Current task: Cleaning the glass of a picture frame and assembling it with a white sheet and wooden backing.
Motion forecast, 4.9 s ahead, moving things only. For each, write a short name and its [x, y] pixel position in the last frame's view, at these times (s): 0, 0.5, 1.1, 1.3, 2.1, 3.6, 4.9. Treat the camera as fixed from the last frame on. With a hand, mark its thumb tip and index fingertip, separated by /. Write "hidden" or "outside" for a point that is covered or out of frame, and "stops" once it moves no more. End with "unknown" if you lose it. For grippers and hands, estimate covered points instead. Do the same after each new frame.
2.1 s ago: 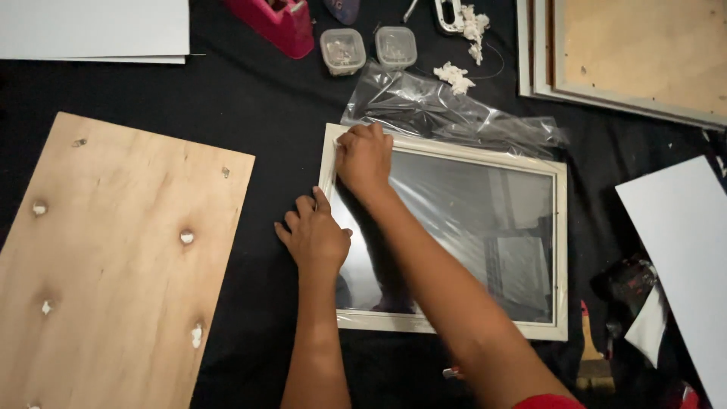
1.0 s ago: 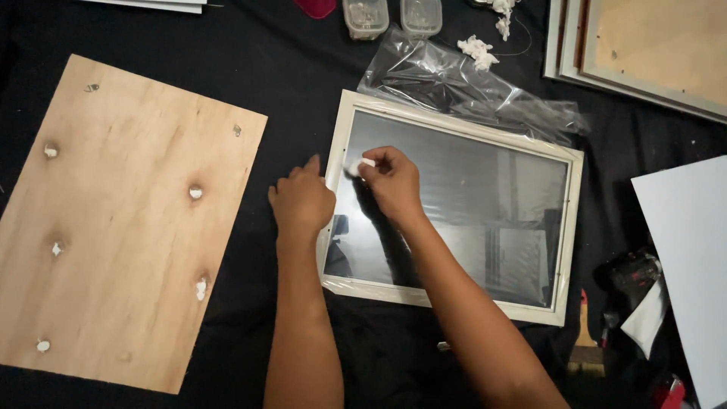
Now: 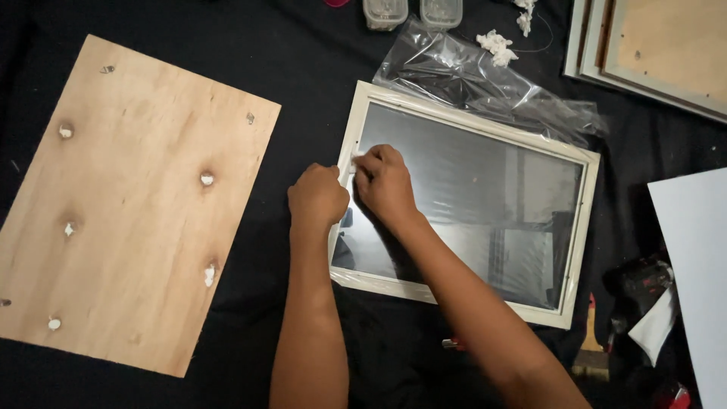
small white tissue wad: [356, 161] [350, 187] [343, 233] [360, 243] [426, 283] hidden hidden
left hand: [331, 189]/[333, 171] [333, 189]/[333, 173] [360, 190]/[329, 177] [361, 190]/[334, 177] [409, 214]/[385, 161] [419, 205]/[369, 147] [384, 164]/[359, 148]
right hand: [360, 169]/[356, 165] [351, 189]/[353, 187] [339, 256]/[343, 256] [336, 273]/[342, 270] [431, 294]/[432, 294] [496, 295]/[498, 293] [488, 261]/[490, 281]

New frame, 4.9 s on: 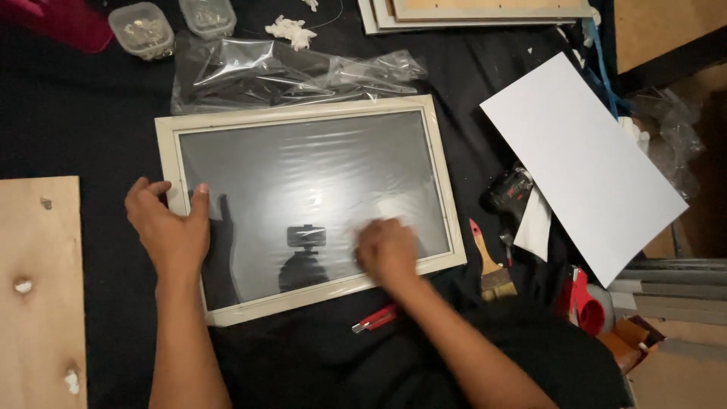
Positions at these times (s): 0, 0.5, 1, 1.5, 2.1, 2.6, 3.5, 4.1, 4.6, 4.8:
small white tissue wad: hidden [328, 251] [323, 253] [281, 266] [262, 272] [387, 179] [415, 122] [394, 119] [343, 125] [341, 142]
left hand: [201, 191]/[167, 186] [206, 195]/[162, 194] [211, 195]/[163, 192] [211, 198]/[164, 192] [206, 197]/[163, 192] [218, 204]/[162, 192] [223, 214]/[159, 192] stops
right hand: [364, 234]/[374, 252] [346, 253]/[346, 250] [336, 262]/[334, 266] [289, 273]/[287, 270] [266, 276]/[271, 277] [387, 189]/[390, 191] [419, 126]/[420, 121] [397, 119]/[398, 116] [346, 131]/[349, 128] [346, 145]/[342, 134]

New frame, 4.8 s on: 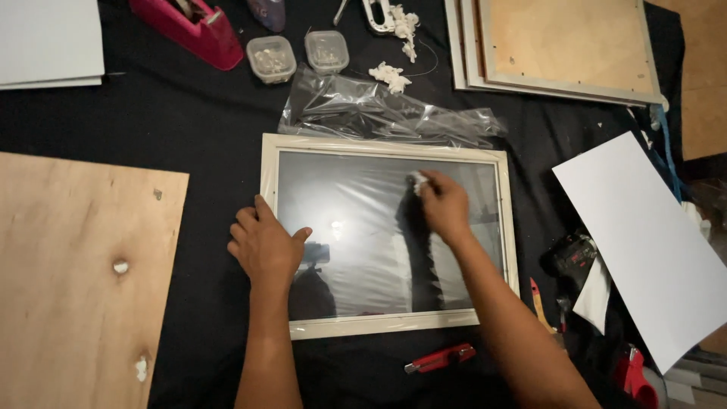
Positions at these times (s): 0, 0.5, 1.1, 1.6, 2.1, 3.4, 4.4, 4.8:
small white tissue wad: [418, 182] [453, 174] [489, 166] [452, 170] [366, 215] [461, 174] [460, 158] [428, 155]
left hand: [307, 231]/[257, 200] [309, 232]/[256, 200] [309, 230]/[257, 198] [307, 231]/[257, 199] [299, 222]/[254, 200] [281, 217]/[251, 202] [287, 226]/[255, 200] [288, 226]/[256, 200]
right hand: [424, 185]/[421, 175] [437, 192]/[443, 189] [493, 166]/[498, 165] [456, 176]/[455, 178] [377, 214]/[375, 210] [469, 178]/[470, 172] [462, 161]/[465, 162] [360, 157]/[363, 159]

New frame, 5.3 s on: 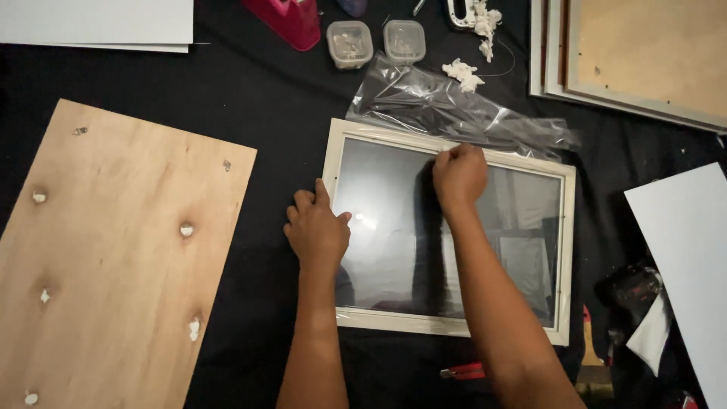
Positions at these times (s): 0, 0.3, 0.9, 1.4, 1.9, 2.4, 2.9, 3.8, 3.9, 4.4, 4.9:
small white tissue wad: [448, 151] [356, 142] [341, 169] [327, 256] [391, 272] [455, 289] hidden hidden hidden [400, 233] [454, 201]
left hand: [346, 215]/[318, 185] [346, 215]/[318, 185] [331, 207]/[316, 185] [321, 206]/[318, 191] [339, 222]/[316, 193] [341, 220]/[315, 191] [341, 221]/[315, 192] [346, 215]/[316, 194] [342, 210]/[315, 194] [335, 206]/[314, 194] [333, 197]/[312, 194]
right hand: [447, 155]/[453, 158] [361, 152]/[363, 153] [348, 171]/[345, 168] [336, 259]/[331, 259] [327, 319]/[322, 310] [466, 309]/[465, 300] [480, 296]/[482, 295] [550, 275]/[553, 280] [544, 272]/[549, 275] [403, 245]/[403, 246] [391, 209]/[388, 209]

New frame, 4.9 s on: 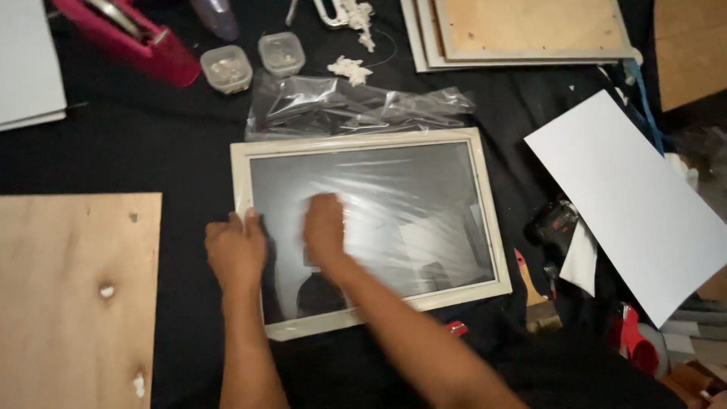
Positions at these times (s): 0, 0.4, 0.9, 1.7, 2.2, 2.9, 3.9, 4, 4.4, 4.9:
small white tissue wad: [372, 187] [405, 154] [289, 164] [513, 200] [509, 206] stops
left hand: [251, 214]/[232, 216] [255, 214]/[236, 216] [251, 212]/[239, 215] [258, 227]/[233, 229] [278, 275]/[246, 296] [244, 261]/[236, 290] [235, 266]/[252, 289] [235, 266]/[254, 281] [237, 265]/[247, 285] [239, 262]/[244, 278]
right hand: [318, 209]/[316, 210] [407, 164]/[412, 169] [296, 175]/[298, 172] [523, 202]/[542, 175] [490, 251]/[504, 248] [513, 239]/[524, 245] [487, 244]/[518, 211] [453, 266]/[464, 238] [482, 233]/[480, 228] [504, 199]/[501, 210]

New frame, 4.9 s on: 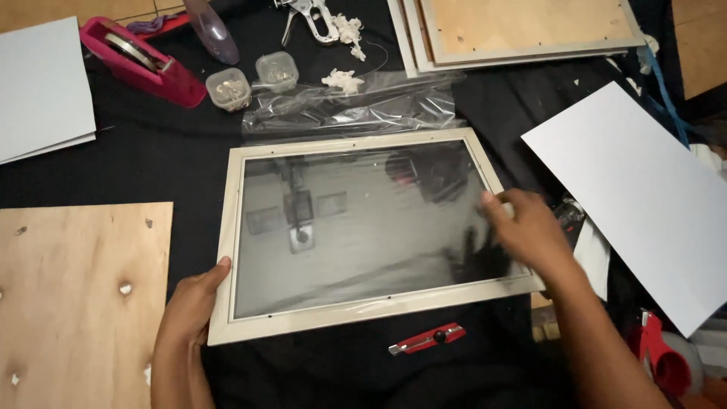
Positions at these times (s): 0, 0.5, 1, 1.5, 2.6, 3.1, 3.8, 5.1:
white sheet: [642, 199] [642, 199] [642, 199] [646, 202] [544, 167] [537, 149] [554, 180] [410, 235]
left hand: [228, 258]/[237, 275] [245, 266]/[234, 291] [231, 270]/[208, 304] [248, 226]/[249, 241] [285, 223]/[307, 224] [289, 226]/[313, 228] [289, 222]/[313, 224] [220, 233]/[255, 235]
right hand: [486, 194]/[490, 206] [484, 204]/[500, 218] [530, 197]/[554, 197] [609, 242]/[617, 225] [534, 190]/[527, 175] [559, 179]/[568, 178] [579, 224]/[598, 227] [439, 300]/[441, 307]

